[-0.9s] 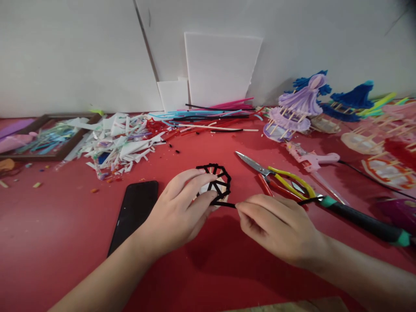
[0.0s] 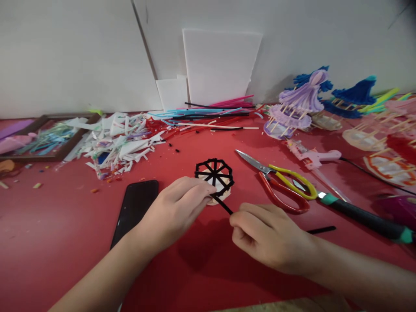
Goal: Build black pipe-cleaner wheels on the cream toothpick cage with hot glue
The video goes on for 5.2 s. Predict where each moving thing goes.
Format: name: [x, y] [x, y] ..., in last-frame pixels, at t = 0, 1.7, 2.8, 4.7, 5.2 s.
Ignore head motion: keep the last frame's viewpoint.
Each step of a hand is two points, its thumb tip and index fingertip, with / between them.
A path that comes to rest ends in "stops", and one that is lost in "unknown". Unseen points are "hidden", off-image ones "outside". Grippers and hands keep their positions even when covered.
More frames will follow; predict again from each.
long black pipe cleaner: [230, 212] [270, 244] [280, 232] [281, 234] [281, 241]
pink hot glue gun: [310, 157] [391, 131] [286, 207] hidden [279, 159]
left hand: [208, 198]/[215, 194] [205, 194]/[211, 189] [203, 192]/[198, 199] [201, 192]/[196, 199] [206, 195]/[205, 196]
right hand: [240, 221]/[238, 234] [342, 138]/[351, 143] [268, 198]/[262, 197] unknown

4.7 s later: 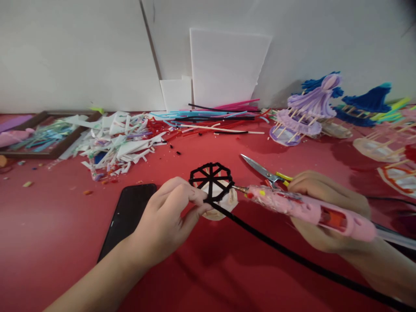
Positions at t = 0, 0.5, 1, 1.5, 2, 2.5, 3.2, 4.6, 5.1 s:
cream toothpick cage with black spoked wheel: [213, 186] [214, 188] [217, 189] [217, 187] [223, 194] [226, 196] [227, 200] stops
long black pipe cleaner: [299, 259] [299, 268] [310, 281] [248, 217] [249, 210] [253, 204] [255, 210] [262, 222] [274, 225]
pink hot glue gun: hidden [288, 166] [299, 166] [299, 166] [299, 166] [299, 166] [299, 166] [299, 166] [296, 164]
left hand: [203, 201]/[197, 208] [208, 204]/[207, 206] [212, 205]/[212, 204] [213, 208]/[224, 202] [214, 216]/[227, 212] [214, 219]/[230, 216] [229, 237]/[228, 218] [224, 225]/[228, 223] [224, 224]/[229, 222]

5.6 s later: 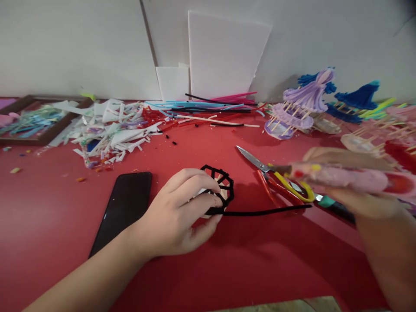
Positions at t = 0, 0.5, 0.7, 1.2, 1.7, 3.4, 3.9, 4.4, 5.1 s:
long black pipe cleaner: [260, 212] [230, 212] [229, 211] [228, 210] [233, 210] [256, 213] [260, 214] [248, 213] [239, 210]
pink hot glue gun: [290, 174] [297, 219] [296, 220] [297, 220] [299, 214] [296, 167] [295, 162] stops

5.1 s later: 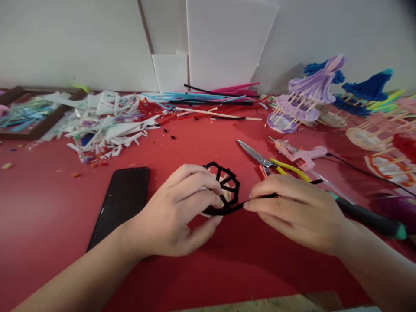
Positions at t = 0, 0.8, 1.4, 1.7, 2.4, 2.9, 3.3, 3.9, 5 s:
cream toothpick cage with black spoked wheel: [222, 186] [225, 193] [226, 197] [225, 199] [222, 193] [222, 187] [222, 186] [224, 182] [218, 185]
long black pipe cleaner: [239, 207] [244, 205] [240, 216] [236, 220] [234, 216] [239, 209] [239, 209] [237, 201] [242, 210]
left hand: [216, 213]/[224, 209] [212, 219]/[222, 221] [209, 230]/[226, 221] [220, 229]/[227, 214] [218, 215]/[226, 210] [217, 210]/[227, 208] [213, 207]/[226, 205] [205, 203]/[211, 185] [212, 208]/[225, 202]
right hand: [258, 204]/[246, 208] [253, 199]/[248, 196] [249, 210]/[242, 206] [246, 217]/[237, 214] [239, 217]/[228, 209] [238, 212]/[230, 206] [238, 210]/[230, 205] [246, 200]/[239, 195] [241, 210]/[232, 195]

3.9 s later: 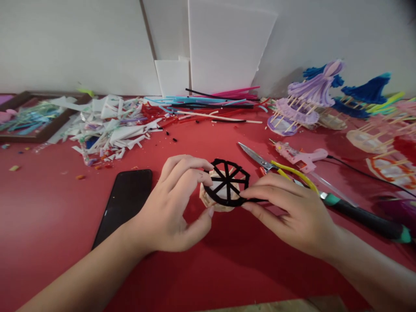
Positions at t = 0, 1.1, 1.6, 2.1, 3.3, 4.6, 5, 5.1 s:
cream toothpick cage with black spoked wheel: [226, 184] [220, 187] [220, 187] [219, 185] [215, 179] stops
long black pipe cleaner: [239, 203] [244, 212] [267, 223] [262, 219] [228, 202] [254, 203] [256, 206] [258, 206]
pink hot glue gun: [302, 158] [302, 158] [300, 158] [344, 168] [302, 215] [309, 194] [300, 167] [299, 164]
left hand: [207, 205]/[213, 187] [214, 210]/[227, 204] [214, 209]/[226, 203] [214, 207]/[224, 201] [211, 199]/[221, 193] [212, 198]/[221, 194] stops
right hand: [248, 202]/[241, 197] [243, 212]/[234, 197] [318, 164]/[304, 141] [302, 172]/[298, 165] [287, 193]/[280, 193] [292, 186]/[289, 179] unknown

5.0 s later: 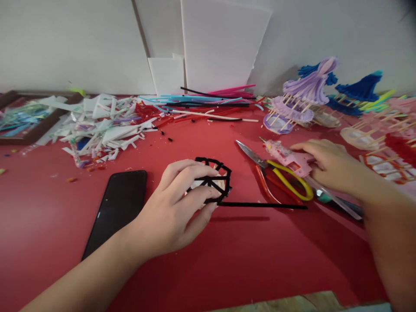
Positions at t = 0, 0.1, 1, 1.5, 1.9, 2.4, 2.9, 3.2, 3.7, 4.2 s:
cream toothpick cage with black spoked wheel: [211, 180] [212, 180] [214, 185] [216, 188] stops
long black pipe cleaner: [252, 205] [254, 206] [236, 206] [239, 202] [239, 203] [240, 206] [238, 209] [238, 208] [234, 209] [234, 209]
left hand: [208, 200]/[217, 196] [208, 201]/[218, 197] [209, 207]/[221, 202] [209, 207]/[223, 207] [205, 211]/[221, 206] [217, 220]/[222, 200] [214, 211]/[220, 205] [214, 213]/[221, 202] [224, 226]/[208, 165] [227, 222]/[214, 180]

